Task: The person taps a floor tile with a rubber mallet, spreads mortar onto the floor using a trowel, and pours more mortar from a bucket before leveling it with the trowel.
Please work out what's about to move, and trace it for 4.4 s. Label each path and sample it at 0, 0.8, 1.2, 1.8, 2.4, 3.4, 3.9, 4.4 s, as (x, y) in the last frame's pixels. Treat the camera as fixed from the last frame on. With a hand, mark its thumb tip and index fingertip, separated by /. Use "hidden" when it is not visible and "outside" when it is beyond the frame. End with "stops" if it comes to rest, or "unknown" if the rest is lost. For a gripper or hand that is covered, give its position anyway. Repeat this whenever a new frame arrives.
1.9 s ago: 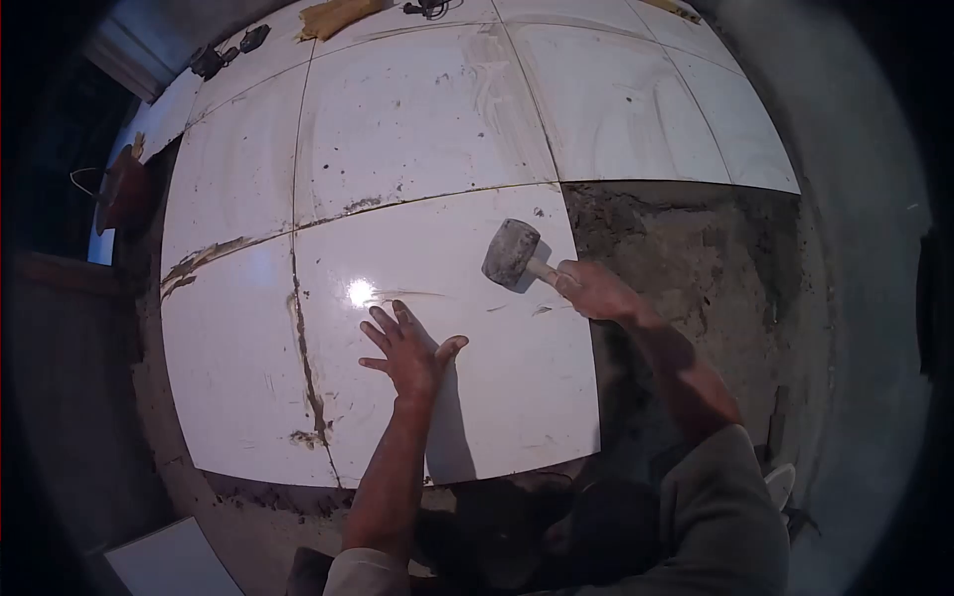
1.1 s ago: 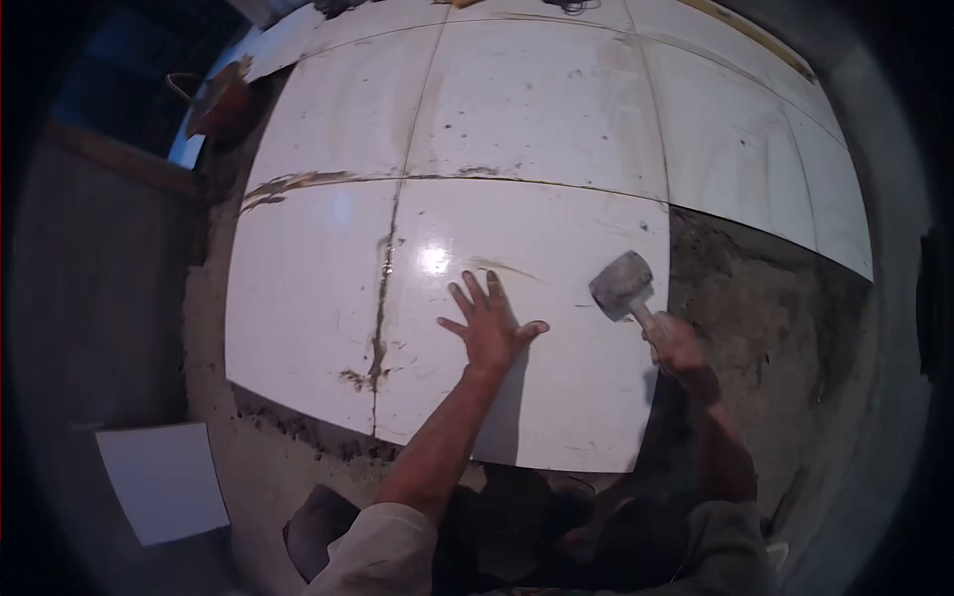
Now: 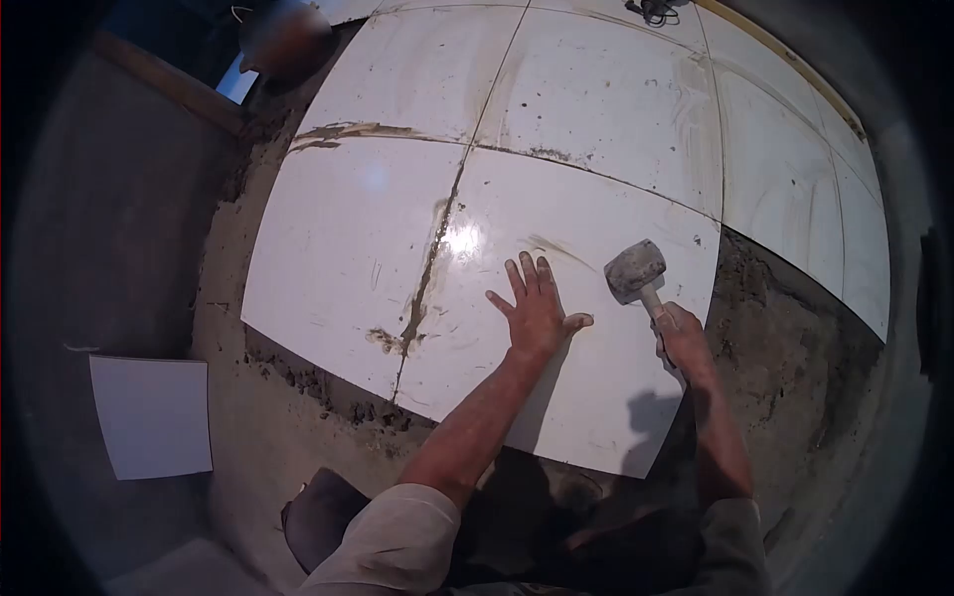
rubber mallet: (641, 280) (679, 296) (673, 307) (662, 324) (663, 348) (312, 322) (321, 342) (349, 367)
left hand: (592, 324)/(534, 263) (589, 326)/(537, 264) (585, 326)/(539, 264) (584, 327)/(539, 264) (515, 342)/(475, 305) (256, 311)/(262, 304) (271, 298)/(285, 286) (287, 330)/(298, 296)
right hand: (658, 314)/(660, 330) (699, 324)/(703, 332) (695, 333)/(695, 345) (682, 354)/(677, 367) (685, 379)/(678, 396) (313, 351)/(320, 363) (316, 363)/(317, 377) (345, 380)/(338, 387)

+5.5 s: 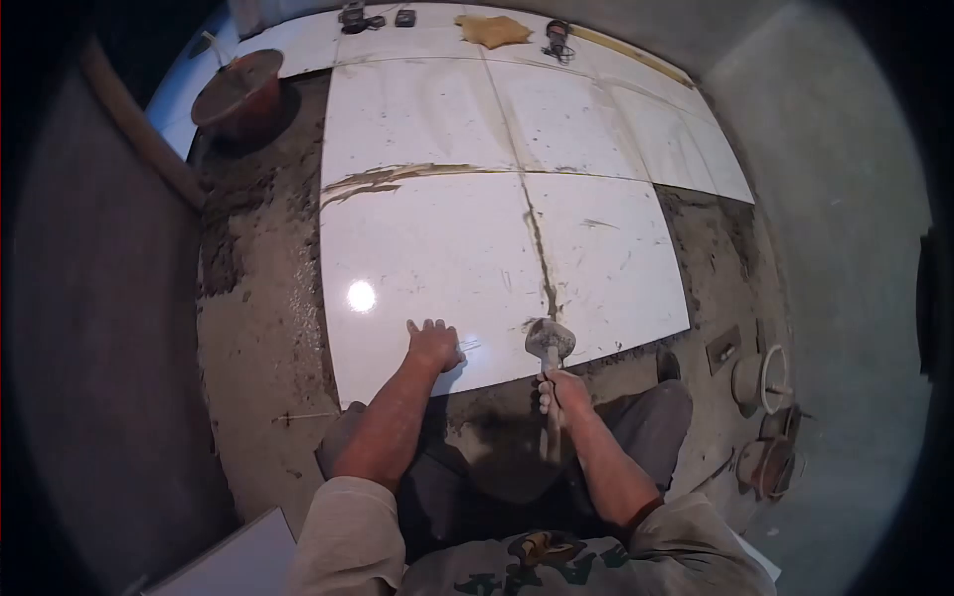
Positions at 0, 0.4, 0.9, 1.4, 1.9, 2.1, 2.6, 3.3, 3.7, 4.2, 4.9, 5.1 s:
rubber mallet: (550, 355) (638, 368) (637, 342) (878, 382) (880, 430) (876, 459) (870, 462) (782, 416) (688, 390) (684, 397) stops
left hand: (463, 360)/(449, 333) (526, 351)/(515, 327) (544, 351)/(529, 327) (855, 409)/(814, 392) (725, 563)/(681, 555) outside (795, 507)/(761, 504) (813, 421)/(797, 422) (729, 404)/(714, 410) (735, 384)/(727, 390) (737, 376)/(726, 385) (738, 374)/(728, 383)
right hand: (548, 367)/(543, 378) (635, 395)/(629, 401) (654, 381)/(651, 391) (889, 424)/(880, 433) (882, 456)/(874, 463) (875, 485)/(868, 493) (871, 479)/(862, 488) (786, 426)/(784, 434) (691, 413)/(685, 426) (705, 330)/(698, 334) (698, 382)/(693, 389) (693, 361)/(684, 370)

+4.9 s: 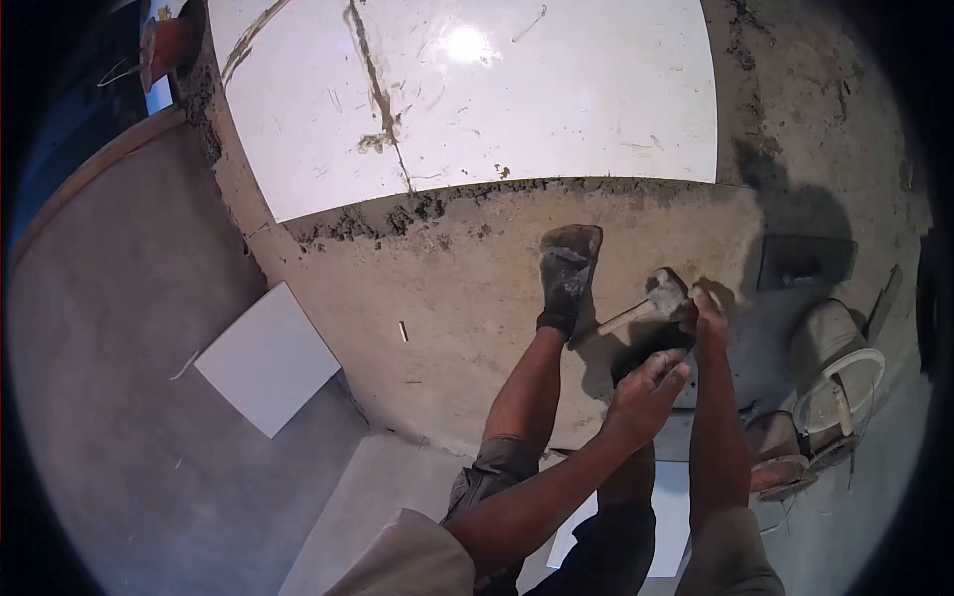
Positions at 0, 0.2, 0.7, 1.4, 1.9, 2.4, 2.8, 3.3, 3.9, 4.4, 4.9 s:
rubber mallet: (653, 299) (653, 299) (653, 299) (653, 299) (653, 299) (664, 308) (674, 306) (582, 402) outside outside (749, 558)
left hand: (685, 367)/(676, 354) (686, 367)/(680, 355) (685, 366)/(680, 352) (673, 361)/(674, 345) (646, 346)/(660, 339) (594, 341)/(613, 326) (511, 339)/(519, 324) (370, 385)/(373, 368) (348, 540)/(356, 505) (470, 527)/(473, 513) (413, 526)/(425, 501)
right hand: (700, 291)/(693, 294) (711, 249)/(702, 250) (753, 216)/(740, 214) (639, 324)/(638, 326) (643, 296)/(640, 298) (646, 306)/(641, 309) (676, 357)/(684, 351) (598, 462)/(618, 453) outside outside outside/(743, 585)

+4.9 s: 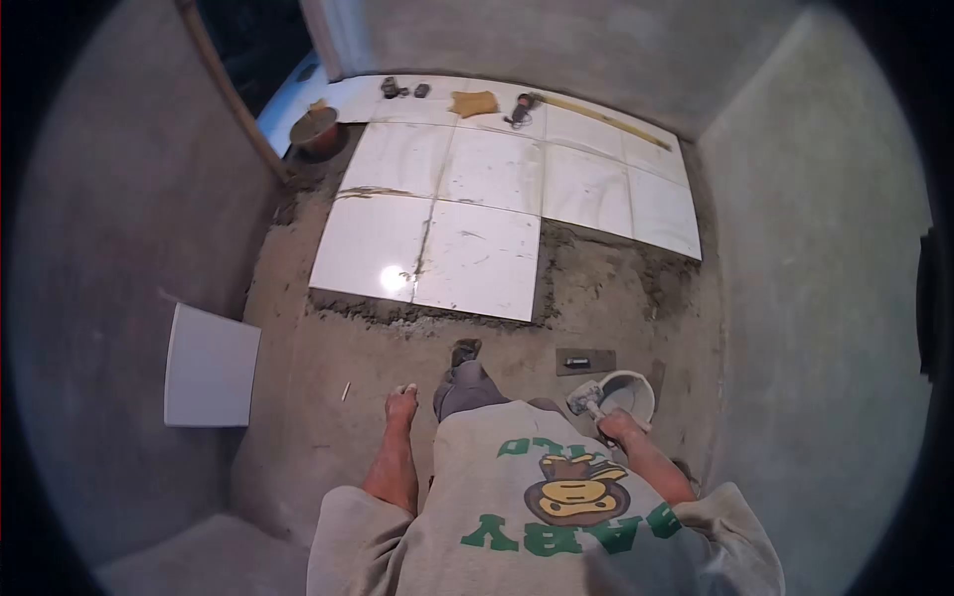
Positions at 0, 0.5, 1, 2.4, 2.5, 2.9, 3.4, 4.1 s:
rubber mallet: (589, 402) (581, 379) (554, 312) (543, 384) (533, 388) (514, 402) stops
white bucket with a brush: (625, 401) (625, 401) (625, 401) (625, 401) (625, 401) (625, 401) (623, 401) (558, 488)
left hand: (413, 386)/(411, 390) (416, 336)/(412, 341) (487, 241)/(483, 249) (564, 371)/(553, 378) (554, 377)/(542, 384) (531, 379)/(522, 384) (554, 358)/(543, 360) (593, 363)/(586, 360)
right hand: (596, 430)/(603, 424) (584, 393)/(587, 400) (559, 325)/(566, 336) (545, 386)/(544, 396) (533, 392)/(531, 401) (545, 402)/(545, 405) (633, 399)/(627, 403) (577, 515)/(570, 514)

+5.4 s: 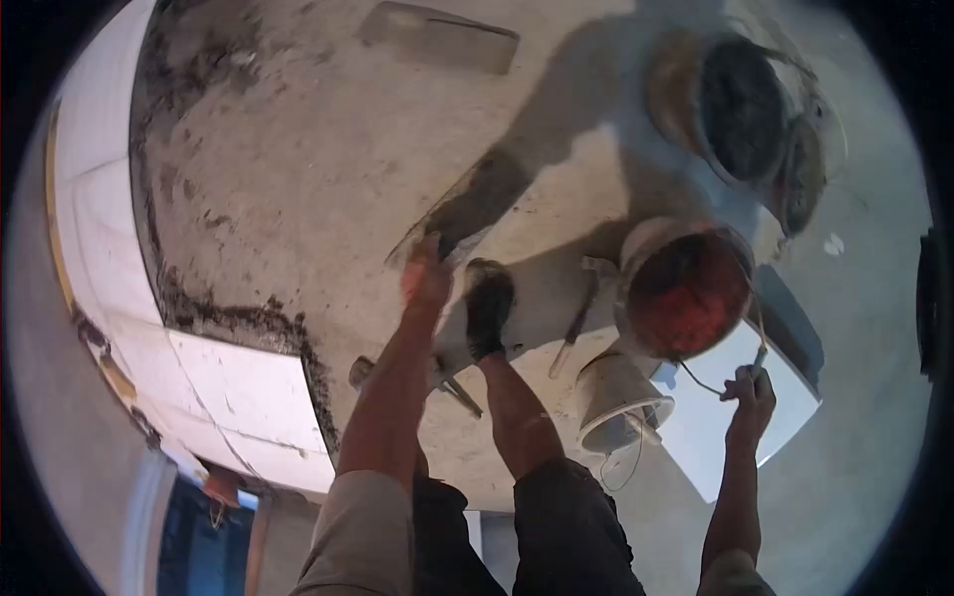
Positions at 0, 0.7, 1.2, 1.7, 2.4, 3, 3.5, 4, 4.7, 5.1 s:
empty red bucket: (684, 289) (559, 334) (306, 510) (282, 519) (282, 505) stops
left hand: (448, 262)/(430, 236) (346, 486)/(340, 470) (354, 568)/(356, 559) (442, 564)/(447, 559) (402, 577)/(407, 575) outside outside outside unknown
right hand: (743, 371)/(738, 376) (650, 463)/(646, 443) (307, 573)/(311, 567) (279, 562)/(274, 556) (333, 544)/(327, 534) outside (507, 584)/(514, 577) outside (637, 576)/(634, 566) (779, 293)/(778, 288)

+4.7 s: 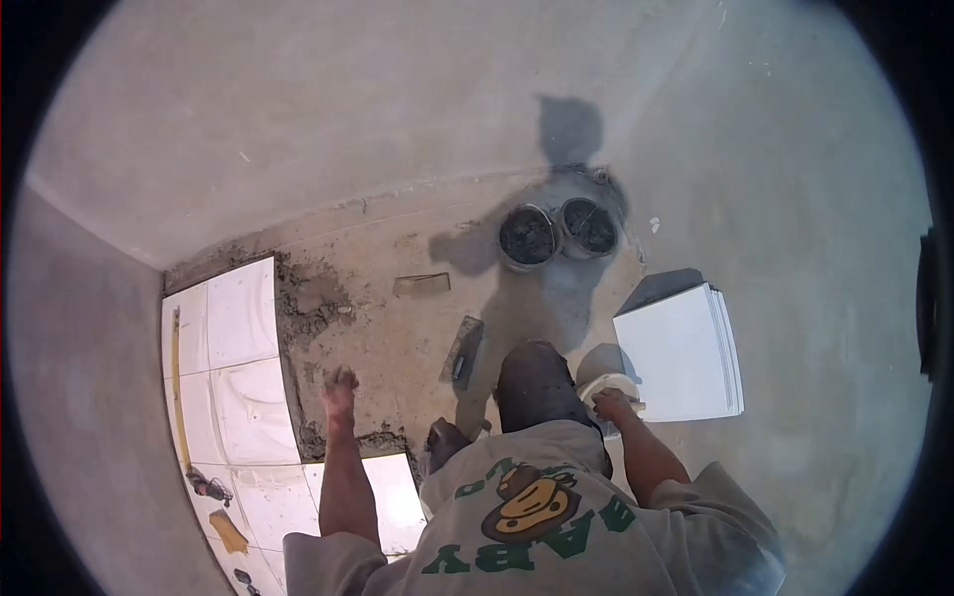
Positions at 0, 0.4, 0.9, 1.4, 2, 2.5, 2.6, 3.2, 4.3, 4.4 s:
beige bucket of mortar: (528, 237) (528, 237) (524, 241) (477, 251) (329, 287) (328, 387) (330, 389) (324, 387) (345, 338) (339, 338)
left hand: (350, 372)/(353, 376) (489, 263)/(485, 265) (533, 211)/(540, 217) (474, 233)/(477, 243) (325, 332)/(334, 330) (345, 426)/(356, 419) (342, 430)/(353, 424) (345, 425)/(355, 421) (327, 372)/(338, 380) (321, 372)/(332, 379)
right hand: (596, 403)/(594, 404) (575, 275)/(577, 275) (542, 221)/(549, 217) (505, 228)/(508, 221) (331, 287)/(332, 282) (347, 406)/(343, 402) (331, 403)/(331, 399) (291, 384)/(294, 377) (337, 299)/(350, 300) (333, 297)/(347, 296)

